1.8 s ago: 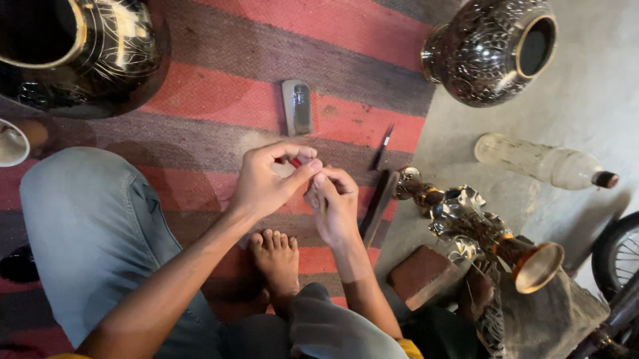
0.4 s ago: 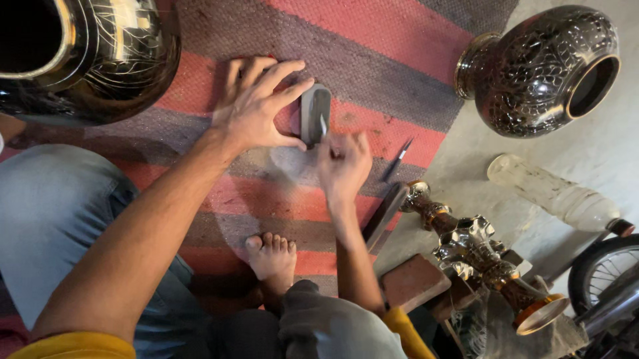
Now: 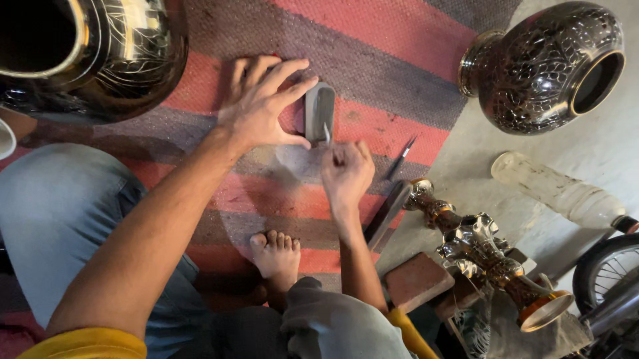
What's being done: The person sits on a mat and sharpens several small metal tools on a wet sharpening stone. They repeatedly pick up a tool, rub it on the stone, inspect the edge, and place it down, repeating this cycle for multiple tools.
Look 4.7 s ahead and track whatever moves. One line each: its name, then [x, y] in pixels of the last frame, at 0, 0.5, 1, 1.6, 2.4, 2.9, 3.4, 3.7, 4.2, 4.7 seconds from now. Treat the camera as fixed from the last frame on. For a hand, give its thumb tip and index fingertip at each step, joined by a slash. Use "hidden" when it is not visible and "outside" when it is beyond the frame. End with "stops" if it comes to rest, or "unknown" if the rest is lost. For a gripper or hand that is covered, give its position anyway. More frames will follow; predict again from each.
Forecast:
small steel engraving tool: [329, 140] [334, 130] [337, 119] [332, 120] [326, 129] [326, 131] [327, 125] [327, 147] [327, 145] [327, 141]
right hand: [331, 148]/[336, 149] [336, 136]/[338, 137] [338, 128]/[340, 126] [331, 128]/[336, 126] [326, 133]/[330, 135] [325, 133]/[330, 134] [326, 130]/[332, 136] [324, 146]/[329, 146] stops

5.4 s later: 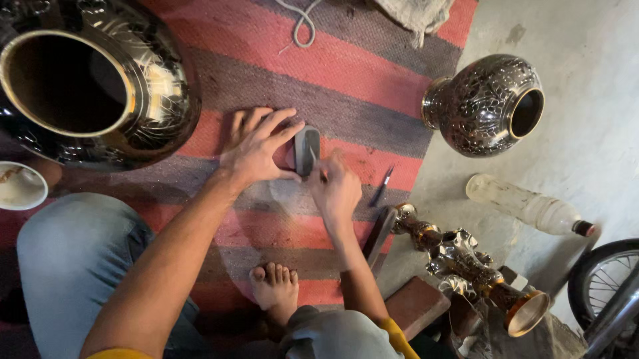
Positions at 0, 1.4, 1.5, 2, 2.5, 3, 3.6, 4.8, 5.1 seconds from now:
small steel engraving tool: [318, 164] [400, 75] [410, 38] [374, 121] [314, 120] [405, 144] hidden hidden hidden
grey sharpening stone: [307, 151] [307, 151] [307, 151] [307, 151] [302, 133] [376, 155] [379, 166] stops
left hand: [295, 185]/[302, 125] [289, 187]/[292, 126] [288, 189]/[290, 128] [293, 184]/[293, 123] [237, 218]/[239, 178] [155, 219]/[111, 169] [142, 149]/[124, 85] outside outside
right hand: [316, 166]/[321, 168] [403, 87]/[405, 91] [411, 54]/[417, 57] [375, 127]/[385, 124] [287, 142]/[318, 133] [382, 150]/[387, 156] [350, 279]/[347, 286] [337, 270]/[330, 279] [325, 285]/[318, 294]

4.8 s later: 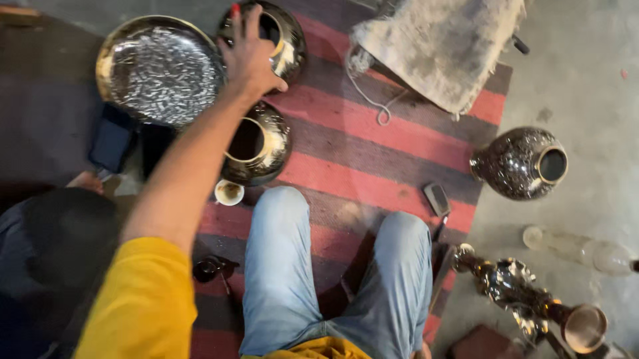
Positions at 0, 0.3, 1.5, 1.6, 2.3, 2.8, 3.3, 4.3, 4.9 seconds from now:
dark-handled metal chisel: [440, 227] [440, 227] [440, 227] [440, 227] [452, 226] [404, 268] [361, 297] [378, 259] [397, 268]
small round engraved black vase: [266, 44] [298, 66] [344, 265] [349, 265] [344, 268] [349, 270] [361, 269] stops
long wooden mallet stick: [441, 276] [441, 276] [441, 276] [441, 276] [441, 276] [441, 276] [441, 276] [445, 291] [471, 277]
left hand: [287, 88]/[272, 53] [297, 92]/[276, 64] [337, 309]/[337, 269] [336, 307]/[337, 266] [291, 278]/[283, 244] [350, 317]/[352, 266] [364, 320]/[363, 307] [365, 279]/[374, 254] [380, 278]/[389, 266]
right hand: [401, 312]/[394, 322] [390, 324]/[383, 334] [415, 289]/[416, 289] [433, 264]/[433, 260] [445, 222]/[450, 223] [408, 262]/[406, 257] [382, 327]/[379, 308] [440, 307]/[450, 293] [437, 301]/[443, 296]

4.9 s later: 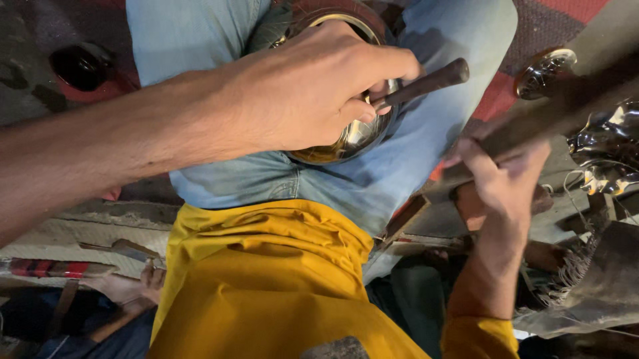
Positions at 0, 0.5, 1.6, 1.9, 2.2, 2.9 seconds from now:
dark-handled metal chisel: [414, 89] [429, 112] [410, 99] [396, 80] [377, 79] [406, 90]
long wooden mallet stick: [549, 112] [527, 110] [508, 73] [592, 99] [568, 28] [595, 67]
left hand: [379, 106]/[402, 83] [386, 132]/[410, 116] [360, 123]/[376, 106] [365, 112]/[386, 73] [346, 119]/[357, 89] [370, 123]/[401, 85]
right hand: [468, 144]/[481, 137] [475, 137]/[485, 125] [499, 119]/[524, 119] [572, 68]/[569, 94] [508, 65]/[527, 68] [504, 106]/[509, 101]

